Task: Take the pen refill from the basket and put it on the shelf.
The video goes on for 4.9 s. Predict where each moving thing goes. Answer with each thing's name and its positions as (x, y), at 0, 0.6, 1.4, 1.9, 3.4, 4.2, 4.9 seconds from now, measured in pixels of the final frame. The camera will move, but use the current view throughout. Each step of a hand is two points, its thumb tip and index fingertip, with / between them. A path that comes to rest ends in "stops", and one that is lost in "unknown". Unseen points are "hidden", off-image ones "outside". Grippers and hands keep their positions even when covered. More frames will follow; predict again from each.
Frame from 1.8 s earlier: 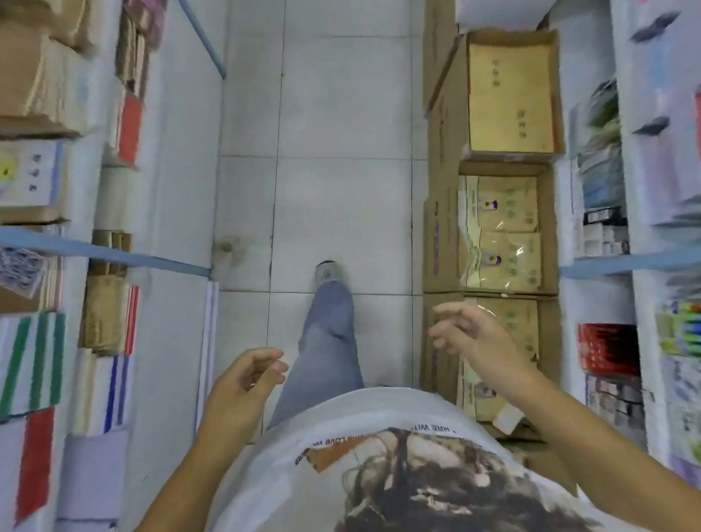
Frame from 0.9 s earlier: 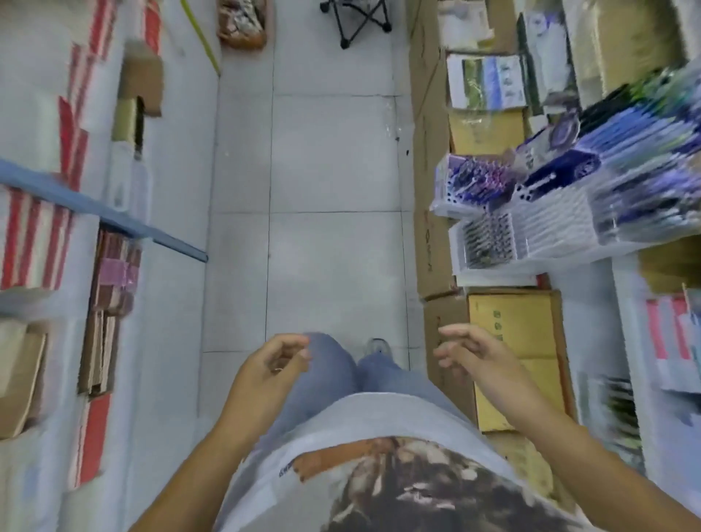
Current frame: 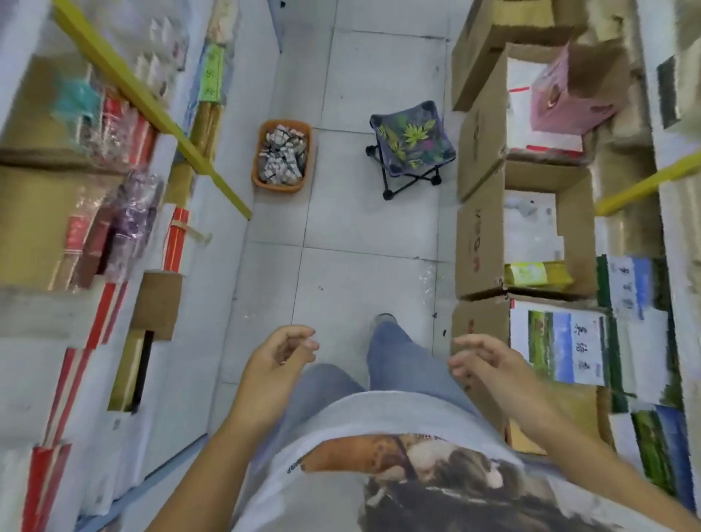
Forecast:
clear lead refill case: hidden hidden hidden hidden hidden (271, 128) (248, 82)
left hand: (308, 343)/(315, 336) (240, 142)/(242, 133) (250, 20)/(249, 10) (300, 44)/(296, 34) (294, 169)/(279, 179) (267, 133)/(263, 136) (255, 85)/(242, 92)
right hand: (462, 357)/(454, 345) (367, 105)/(358, 101) outside outside (291, 156)/(286, 153) (267, 124)/(258, 121) (243, 71)/(237, 68)

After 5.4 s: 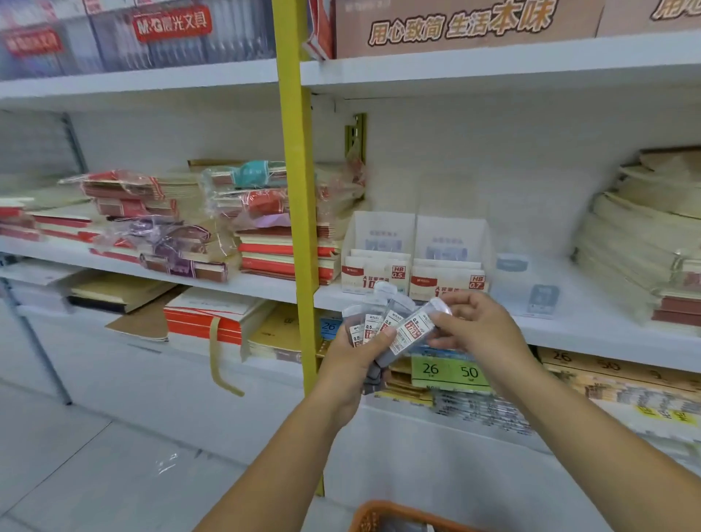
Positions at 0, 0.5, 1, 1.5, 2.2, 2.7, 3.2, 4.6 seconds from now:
clear lead refill case: (411, 331) (368, 212) (364, 236) hidden hidden hidden hidden hidden
clear lead refill case: (393, 318) (337, 276) (339, 275) (346, 268) (360, 229) (349, 236) (349, 236) hidden
clear lead refill case: (372, 327) (323, 278) (326, 277) (330, 273) (330, 282) (342, 279) (372, 205) (351, 238)
clear lead refill case: hidden (327, 246) (330, 248) (334, 242) (322, 253) (329, 258) (329, 268) (370, 202)
clear lead refill case: (355, 331) (306, 286) (309, 285) (312, 280) (306, 284) (312, 282) stops
left hand: (393, 327)/(380, 317) (335, 273)/(325, 268) (339, 272)/(330, 266) (343, 266)/(339, 264) (324, 272)/(323, 265) (336, 269)/(332, 264) (325, 271)/(327, 262) (321, 270)/(332, 270)
right hand: (431, 309)/(438, 300) (371, 196)/(368, 188) (367, 218)/(365, 210) (346, 247)/(349, 235) (360, 207)/(359, 199) (344, 224)/(340, 226) (379, 178)/(386, 174) (376, 176)/(381, 166)

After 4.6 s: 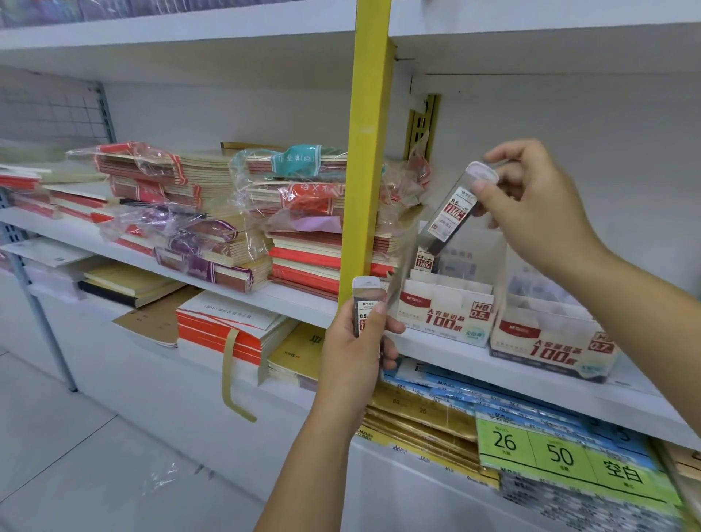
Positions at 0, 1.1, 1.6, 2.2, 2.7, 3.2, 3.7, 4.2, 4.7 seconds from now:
clear lead refill case: (455, 212) hidden (424, 261) hidden hidden hidden hidden hidden hidden
clear lead refill case: (368, 316) (405, 308) (441, 227) (428, 255) stops
left hand: (378, 297)/(393, 300) (411, 301)/(420, 292) (431, 313)/(418, 265) (427, 314)/(416, 267) (456, 415)/(457, 377) outside outside outside outside
right hand: (474, 177)/(483, 163) (406, 257)/(392, 251) (451, 197)/(442, 182) (431, 229)/(432, 223) (549, 365)/(532, 364) outside outside outside outside

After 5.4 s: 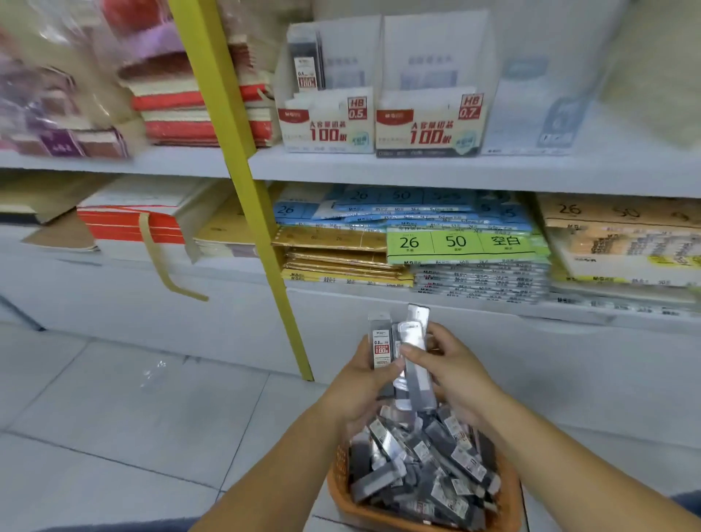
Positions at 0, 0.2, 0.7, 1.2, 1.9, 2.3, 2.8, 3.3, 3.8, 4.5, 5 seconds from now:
clear lead refill case: (416, 367) (419, 311) (401, 244) (398, 232) outside (330, 60) (305, 36) (305, 36) (305, 36) hidden hidden
clear lead refill case: hidden hidden hidden (359, 225) (282, 97) (275, 105) (287, 88) (309, 53) (318, 102) (329, 33) (339, 68)
clear lead refill case: hidden hidden hidden hidden (233, 110) (216, 107) (198, 40) (181, 22) (191, 47) (186, 65) (189, 57)
clear lead refill case: (381, 351) (372, 298) (354, 237) (321, 237) (242, 115) (232, 122) (238, 111) (224, 104) (221, 110) (219, 123) (226, 118)
left hand: (405, 359)/(401, 336) (406, 306)/(406, 290) (393, 249)/(382, 217) (359, 245)/(347, 220) (283, 112)/(262, 89) (274, 120)/(252, 91) (288, 108)/(266, 82) (276, 96)/(271, 78) (267, 97)/(249, 83) (261, 107)/(244, 95) (275, 110)/(247, 89)
right hand: (399, 346)/(403, 327) (401, 290)/(395, 270) (383, 222)/(396, 191) (402, 211)/(391, 186) outside (320, 37)/(320, 16) (270, 13)/outside (297, 13)/outside (319, 86)/(311, 69) outside (327, 39)/(325, 16)

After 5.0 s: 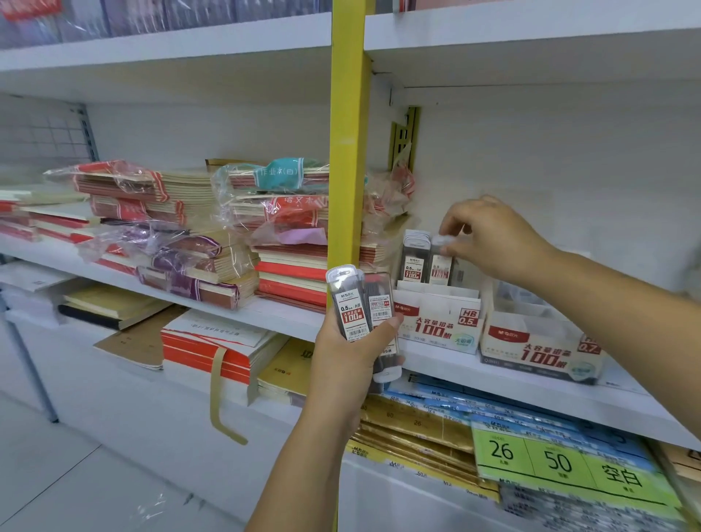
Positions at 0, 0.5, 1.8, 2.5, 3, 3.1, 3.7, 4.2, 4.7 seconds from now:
clear lead refill case: (381, 320) (393, 325) (461, 223) (440, 259) (448, 261) (450, 262) (450, 262) hidden hidden
clear lead refill case: (352, 313) (358, 314) (354, 312) (366, 318) (404, 324) (413, 327) (462, 232) (441, 262) hidden
left hand: (397, 312)/(377, 294) (406, 317)/(388, 296) (396, 315)/(382, 301) (390, 313)/(393, 309) (431, 336)/(418, 312) (439, 339)/(427, 316) (392, 315)/(409, 310) (386, 318)/(386, 297) (407, 319)/(403, 306)
right hand: (438, 247)/(440, 231) (418, 265)/(411, 253) (475, 197)/(485, 189) (439, 234)/(441, 228) (419, 286)/(407, 272) (416, 302)/(408, 287) (467, 217)/(472, 207) (437, 245)/(442, 226) (428, 261)/(417, 257)

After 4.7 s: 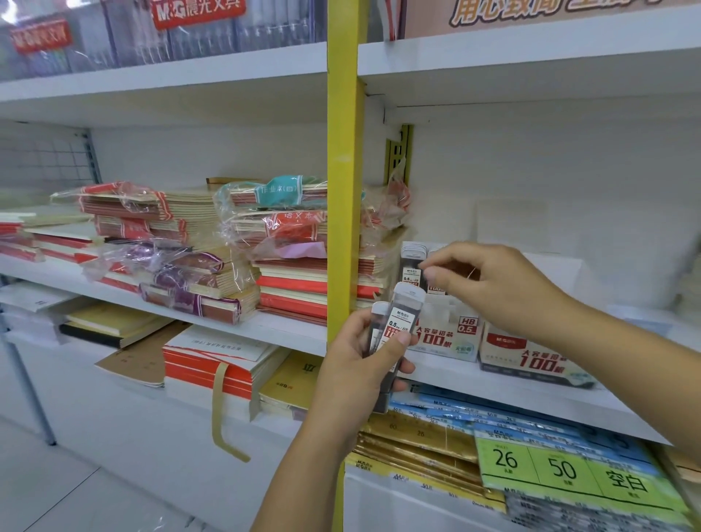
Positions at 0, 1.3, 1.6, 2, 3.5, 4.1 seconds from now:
clear lead refill case: (399, 328) (442, 261) (472, 251) (466, 278) hidden hidden
clear lead refill case: (378, 327) (378, 352) (382, 352) (384, 350) (466, 273) (488, 295)
left hand: (406, 328)/(402, 315) (379, 326)/(389, 317) (385, 328)/(394, 316) (387, 326)/(399, 313) (429, 340)/(419, 287) (452, 432)/(455, 404)
right hand: (425, 271)/(414, 268) (445, 237)/(438, 223) (475, 221)/(468, 210) (462, 246)/(457, 242) (461, 247)/(467, 241) (550, 390)/(534, 387)

